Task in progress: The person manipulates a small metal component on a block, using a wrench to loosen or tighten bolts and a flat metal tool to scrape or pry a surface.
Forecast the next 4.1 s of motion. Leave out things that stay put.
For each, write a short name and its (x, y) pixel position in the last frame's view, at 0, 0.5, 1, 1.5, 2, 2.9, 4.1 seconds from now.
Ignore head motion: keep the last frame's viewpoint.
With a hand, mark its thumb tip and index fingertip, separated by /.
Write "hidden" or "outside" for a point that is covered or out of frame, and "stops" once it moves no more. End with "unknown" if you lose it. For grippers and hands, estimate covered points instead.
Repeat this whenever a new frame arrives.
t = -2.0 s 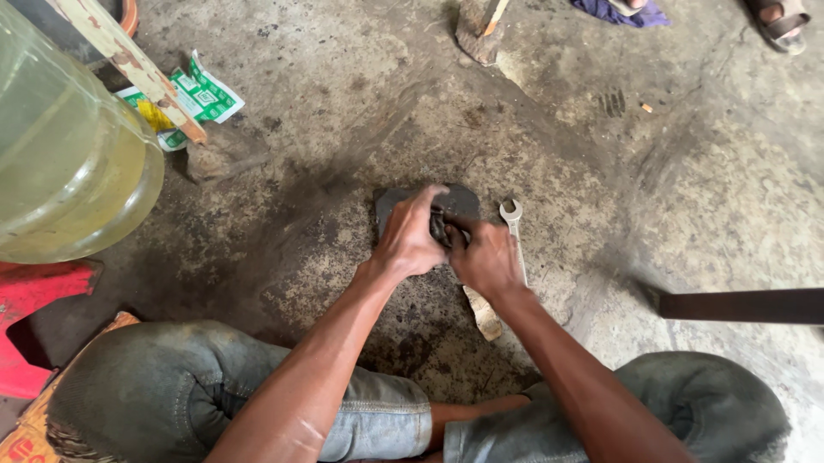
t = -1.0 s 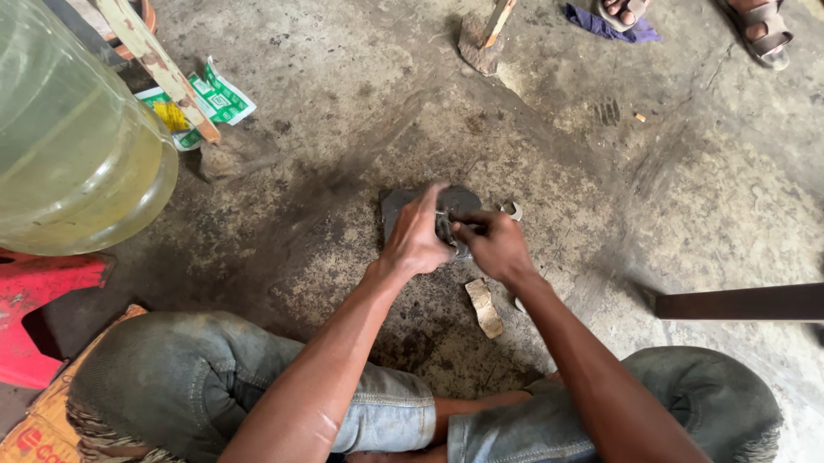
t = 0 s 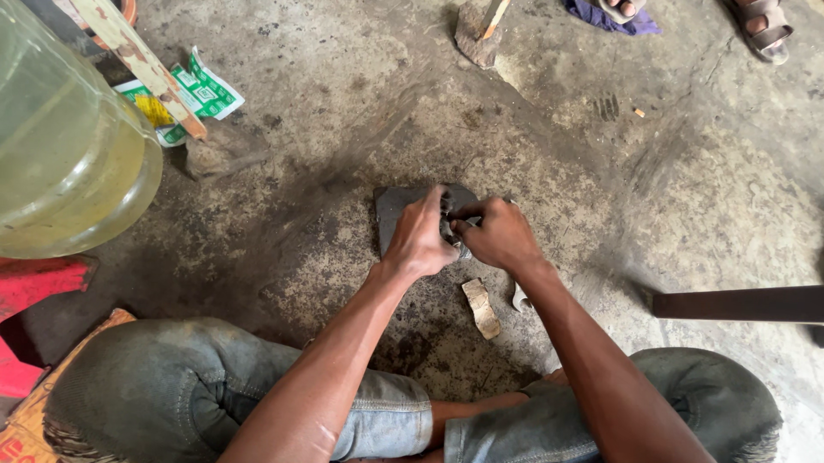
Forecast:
small flat steel wrench: (463, 223) (467, 224) (471, 218) (475, 213) (479, 207) (478, 220) hidden
left hand: (442, 249)/(440, 198) (455, 243)/(442, 170) (451, 234)/(445, 196) (456, 238)/(443, 195) (440, 240)/(428, 165) (438, 252)/(433, 197) (447, 258)/(450, 186)
right hand: (462, 227)/(455, 222) (467, 229)/(462, 216) (471, 228)/(459, 219) (474, 241)/(461, 228) (477, 209)/(485, 184) (461, 208)/(458, 195) (492, 212)/(486, 202)

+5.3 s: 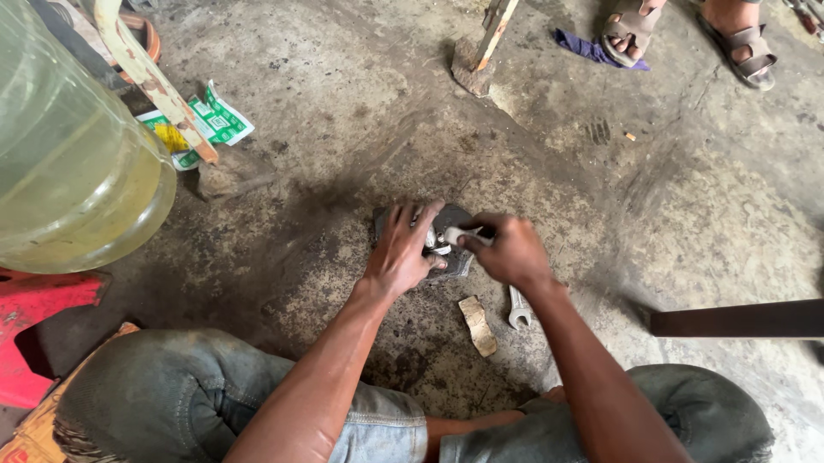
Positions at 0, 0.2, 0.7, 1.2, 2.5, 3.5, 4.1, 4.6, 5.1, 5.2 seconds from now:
small flat steel wrench: (466, 237) (473, 243) (464, 263) (457, 262) hidden hidden hidden (473, 261) (458, 261) (455, 264)
left hand: (434, 261)/(438, 198) (431, 269)/(429, 206) (429, 259)/(437, 224) (419, 259)/(434, 223) (429, 263)/(440, 227) (425, 265)/(447, 225) (425, 260)/(448, 229) (428, 262)/(448, 232) (425, 259)/(439, 227) (431, 260)/(440, 220)
right hand: (465, 238)/(461, 230) (463, 248)/(459, 237) (462, 266)/(459, 260) (463, 266)/(451, 258) (469, 268)/(451, 259) (459, 268)/(451, 259) (465, 269)/(455, 263) (470, 270)/(463, 250) (466, 263)/(448, 251) (462, 264)/(448, 250)

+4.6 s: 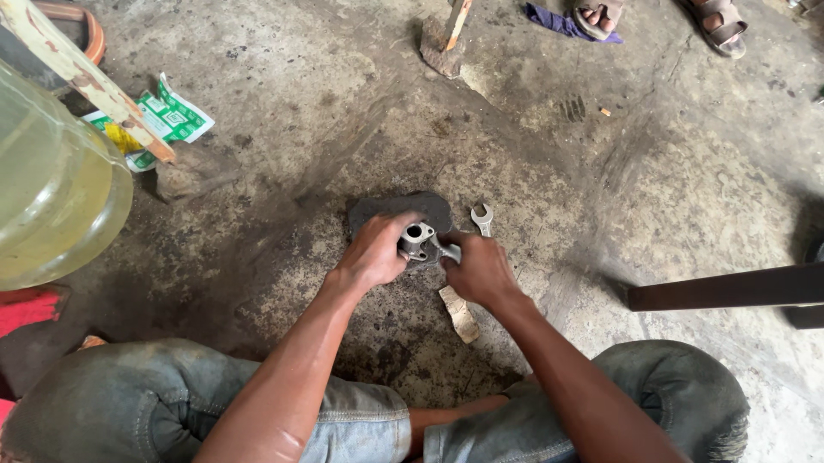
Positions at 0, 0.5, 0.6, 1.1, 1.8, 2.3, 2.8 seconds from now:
small flat steel wrench: (447, 251) (432, 252) (429, 255) (433, 251) (435, 245) (439, 248) (437, 252)
left hand: (401, 255)/(420, 224) (399, 252)/(411, 219) (405, 253)/(411, 212) (404, 246)/(411, 219) (399, 252)/(404, 216) (396, 255)/(404, 216) (404, 253)/(413, 221)

